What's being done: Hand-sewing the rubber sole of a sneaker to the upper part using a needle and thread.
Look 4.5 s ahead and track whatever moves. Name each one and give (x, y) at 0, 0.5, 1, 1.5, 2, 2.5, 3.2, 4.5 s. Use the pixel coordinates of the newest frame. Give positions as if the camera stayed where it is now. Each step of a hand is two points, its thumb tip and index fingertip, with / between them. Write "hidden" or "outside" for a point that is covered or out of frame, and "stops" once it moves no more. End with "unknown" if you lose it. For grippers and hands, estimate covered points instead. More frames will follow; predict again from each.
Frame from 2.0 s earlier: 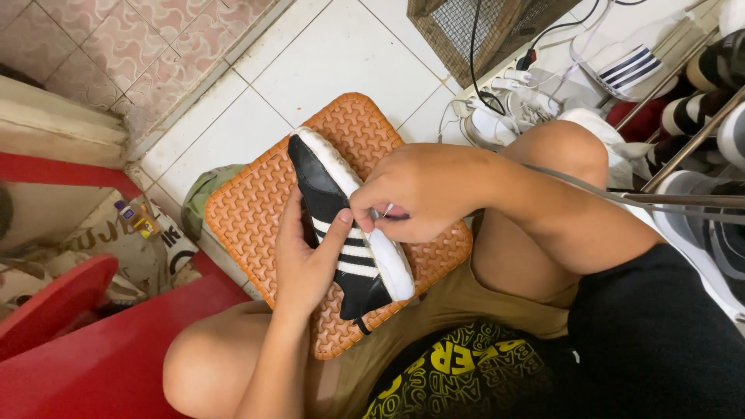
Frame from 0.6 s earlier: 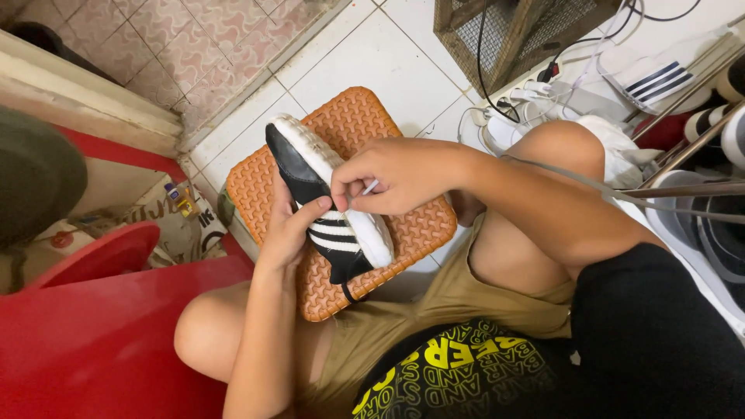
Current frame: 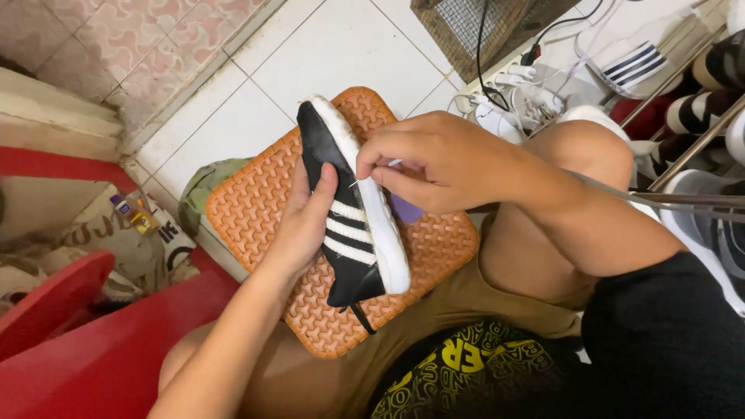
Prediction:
black sneaker with white stripes and white sole: (352, 207) (344, 206) (319, 198) (329, 200) (318, 174) stops
thin metal needle tool with white grip: (359, 180) (330, 178) (294, 141) (319, 155) (328, 156) (335, 157) (342, 164) (342, 162)
left hand: (328, 159)/(327, 143) (305, 161)/(321, 145) (279, 154)/(304, 141) (303, 173)/(312, 144) (291, 151)/(304, 131) (285, 151)/(294, 122) (287, 152)/(299, 127) (289, 152)/(298, 127)
right hand: (374, 171)/(365, 175) (349, 166)/(329, 172) (311, 142)/(298, 137) (337, 148)/(321, 147) (357, 138)/(336, 138) (355, 151)/(338, 151) (369, 154)/(346, 156) (365, 151)/(347, 155)

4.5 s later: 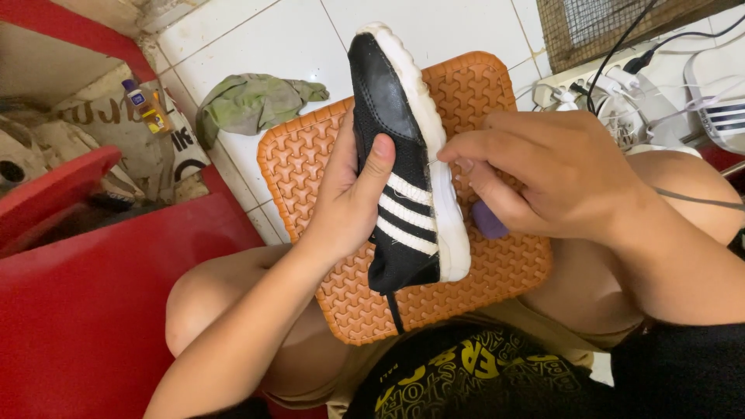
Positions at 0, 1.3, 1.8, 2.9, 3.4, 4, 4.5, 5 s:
black sneaker with white stripes and white sole: (405, 163) (406, 165) (406, 164) (406, 166) (406, 166) (409, 176) (415, 186) (406, 181)
thin metal needle tool with white grip: (439, 162) (438, 166) (436, 164) (440, 165) (441, 167) (438, 173) (452, 180) (455, 172)
left hand: (385, 139)/(390, 98) (387, 142)/(390, 90) (387, 141)/(391, 92) (387, 143)/(387, 88) (387, 142)/(387, 89) (394, 148)/(397, 98) (407, 155)/(409, 111) (420, 189)/(396, 112)
right hand: (472, 154)/(450, 156) (469, 163)/(446, 161) (473, 157)/(448, 156) (466, 159)/(450, 162) (466, 164)/(448, 166) (470, 165)/(450, 167) (446, 191)/(453, 172) (472, 163)/(459, 164)

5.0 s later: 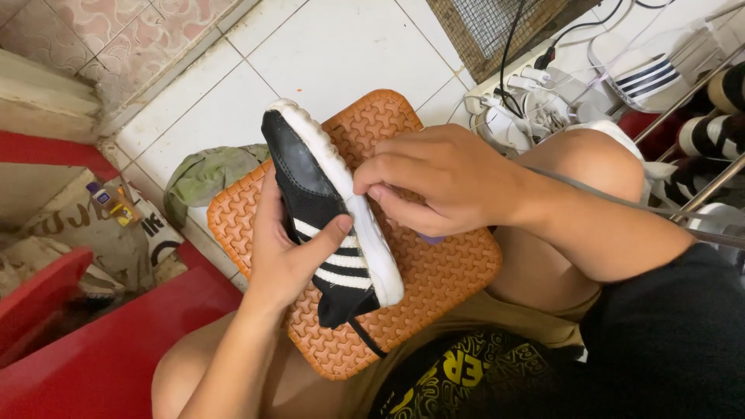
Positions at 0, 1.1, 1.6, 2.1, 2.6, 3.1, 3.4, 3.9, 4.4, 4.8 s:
thin metal needle tool with white grip: (361, 194) (348, 189) (363, 197) (365, 199) (366, 210) (365, 212) (365, 209) stops
left hand: (345, 215)/(310, 156) (304, 188)/(302, 151) (308, 185)/(311, 154) (309, 188)/(310, 150) (335, 200)/(305, 144) (333, 193)/(305, 141) stops
right hand: (373, 183)/(362, 187) (374, 172)/(359, 182) (373, 182)/(366, 182) (369, 184)/(373, 188) (373, 195)/(375, 198) stops

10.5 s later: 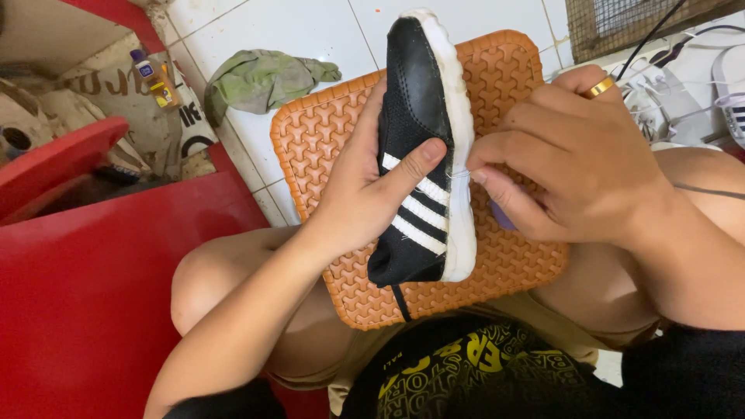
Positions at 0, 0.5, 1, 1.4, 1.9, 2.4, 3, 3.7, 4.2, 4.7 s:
thin metal needle tool with white grip: (463, 172) (465, 169) (464, 172) (465, 171) (466, 173) (467, 170) (466, 171) (465, 174) (478, 170) (531, 200)
right hand: (480, 160)/(482, 163) (479, 157)/(483, 159) (481, 158)/(484, 162) (479, 158)/(485, 160) (480, 158)/(484, 162) (481, 156)/(486, 161) (482, 158)/(486, 161) (480, 158)/(485, 160) (472, 163)/(476, 154) (476, 184)/(465, 159)

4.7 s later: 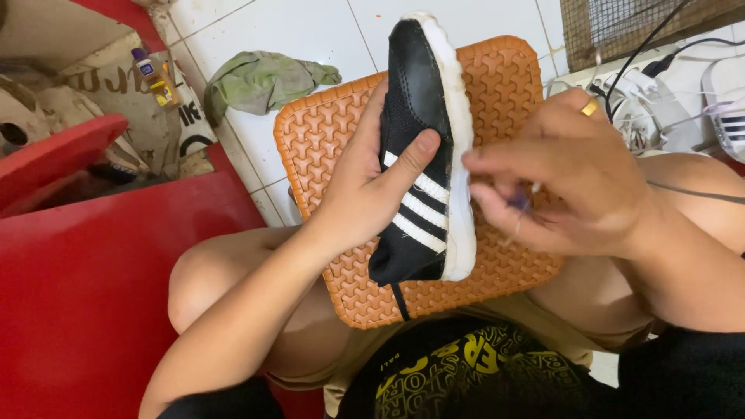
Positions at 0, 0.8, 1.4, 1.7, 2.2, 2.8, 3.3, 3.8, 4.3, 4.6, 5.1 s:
black sneaker with white stripes and white sole: (427, 151) (420, 147) (365, 134) (363, 108) (376, 150) (376, 134) stops
thin metal needle tool with white grip: (530, 198) (526, 171) (617, 200) (585, 183) (510, 181) (435, 143) (421, 154) (412, 150) (407, 158) stops
left hand: (431, 135)/(414, 70) (425, 140)/(394, 63) (339, 124)/(384, 75) (369, 128)/(304, 59) (383, 133)/(355, 81) (398, 151)/(355, 68) (383, 154)/(365, 77) (376, 160)/(363, 81) (376, 161)/(360, 74) stops
right hand: (475, 183)/(466, 156) (479, 182)/(521, 86) (563, 174)/(573, 150) (517, 155)/(527, 138) (514, 167)/(512, 158) (475, 137)/(450, 141) (466, 144)/(442, 145) (455, 151)/(429, 143) (453, 161)/(424, 152) stops

